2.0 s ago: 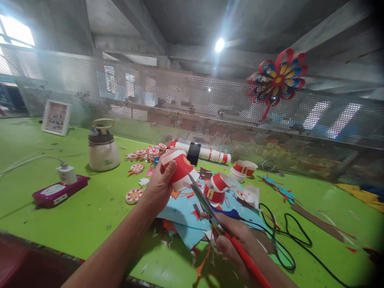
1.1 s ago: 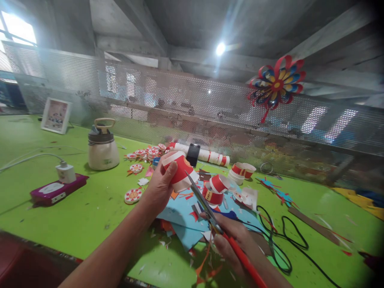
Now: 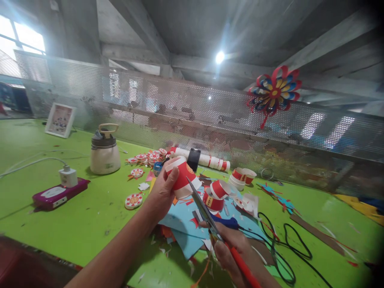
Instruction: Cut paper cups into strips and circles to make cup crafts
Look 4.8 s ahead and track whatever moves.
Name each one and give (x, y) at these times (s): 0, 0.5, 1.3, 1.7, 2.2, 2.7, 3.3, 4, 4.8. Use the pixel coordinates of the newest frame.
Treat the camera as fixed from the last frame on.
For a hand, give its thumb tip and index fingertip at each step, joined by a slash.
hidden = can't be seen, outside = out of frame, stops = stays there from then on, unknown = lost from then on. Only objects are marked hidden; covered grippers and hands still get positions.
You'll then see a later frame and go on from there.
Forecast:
red and white paper cup: (182, 178) (184, 178) (189, 184) (190, 184) (192, 186) (195, 185) (185, 171) (193, 168) (196, 171)
red-handled scissors: (216, 233) (215, 234) (218, 233) (219, 234) (219, 233) (222, 233) (230, 226) (224, 220) (224, 220)
left hand: (176, 167)/(180, 158) (175, 166)/(179, 157) (180, 171)/(184, 158) (183, 172)/(187, 159) (183, 173)/(185, 160) (184, 175)/(189, 163) (175, 174)/(182, 158) (189, 178)/(187, 163) (193, 185)/(186, 166)
right hand: (213, 242)/(199, 230) (213, 239)/(200, 235) (218, 239)/(200, 237) (216, 242)/(202, 237) (216, 241)/(200, 233) (218, 242)/(204, 234) (229, 237)/(215, 233) (213, 222)/(216, 205) (217, 223)/(216, 204)

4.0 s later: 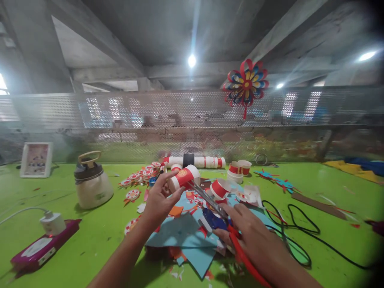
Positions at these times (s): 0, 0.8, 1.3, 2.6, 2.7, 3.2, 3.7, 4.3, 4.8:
red and white paper cup: (185, 178) (189, 180) stops
red-handled scissors: (229, 222) (229, 223) (229, 229) (225, 232) (225, 232) (222, 231) (222, 230) (224, 231) (223, 225)
left hand: (184, 189)/(179, 174) (189, 197)/(177, 178) (182, 191)/(178, 179) (185, 194)/(181, 178) (184, 191)/(180, 174) (183, 188)/(181, 174) stops
right hand: (218, 228)/(218, 209) (222, 229)/(217, 208) (223, 232)/(214, 216) (214, 231)/(214, 238) (215, 232)/(214, 238) (218, 234)/(213, 237) (218, 236)/(214, 239) (217, 236)/(214, 237) (218, 232)/(211, 229)

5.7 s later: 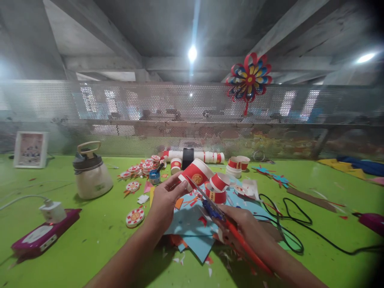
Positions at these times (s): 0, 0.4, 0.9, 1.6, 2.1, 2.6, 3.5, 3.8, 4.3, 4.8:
right hand: (218, 221)/(214, 225) (214, 219)/(213, 227) (216, 223)/(214, 228) (218, 227)/(215, 229) (219, 227)/(214, 229) (218, 226)/(211, 227) (215, 225)/(209, 223) (217, 229)/(209, 224) (217, 225)/(215, 228) (220, 230)/(211, 227)

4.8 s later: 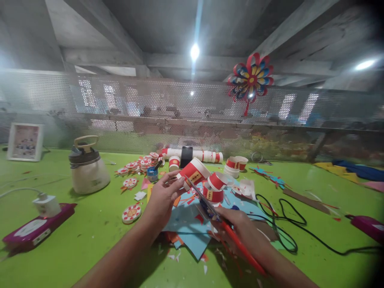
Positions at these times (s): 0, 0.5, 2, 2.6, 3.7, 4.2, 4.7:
red and white paper cup: (193, 174) (195, 175) (195, 175) (193, 175) (196, 176) (194, 176) (191, 182)
left hand: (186, 178)/(182, 173) (190, 181)/(184, 174) (189, 181)/(191, 174) (186, 178)/(185, 173) (192, 184)/(190, 174) (189, 181)/(187, 174) (191, 183)/(188, 174)

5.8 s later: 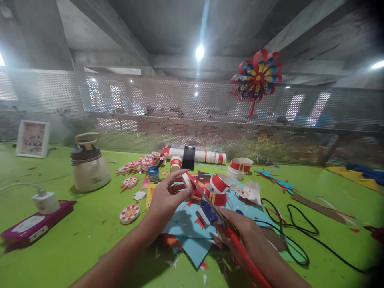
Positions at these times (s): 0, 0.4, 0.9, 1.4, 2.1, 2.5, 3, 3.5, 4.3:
left hand: (195, 188)/(189, 171) (194, 188)/(188, 172) (189, 181)/(188, 172) (191, 182)/(189, 177) (192, 183)/(187, 176) (191, 183)/(184, 179) stops
right hand: (220, 229)/(211, 224) (223, 236)/(216, 234) (219, 232)/(209, 225) (217, 230)/(211, 229) (220, 230)/(212, 227) (219, 229)/(206, 218) (219, 229)/(216, 233) (218, 228)/(208, 220) (218, 229)/(208, 216)

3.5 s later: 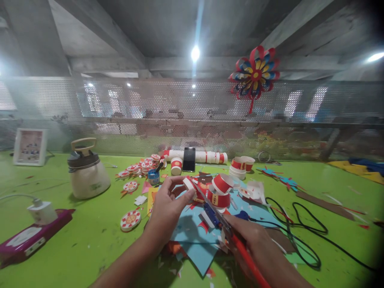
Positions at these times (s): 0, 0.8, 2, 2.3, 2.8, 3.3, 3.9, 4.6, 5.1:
left hand: (195, 188)/(187, 181) (195, 188)/(187, 182) (190, 184)/(184, 180) (191, 184)/(185, 181) (189, 183)/(184, 179) (192, 186)/(186, 180) (188, 181)/(184, 180) (190, 184)/(187, 181) (193, 186)/(188, 179)
right hand: (223, 232)/(213, 223) (224, 233)/(212, 219) (224, 232)/(218, 236) (224, 231)/(217, 234) (223, 231)/(223, 242) (223, 233)/(218, 236) (221, 234)/(217, 237) stops

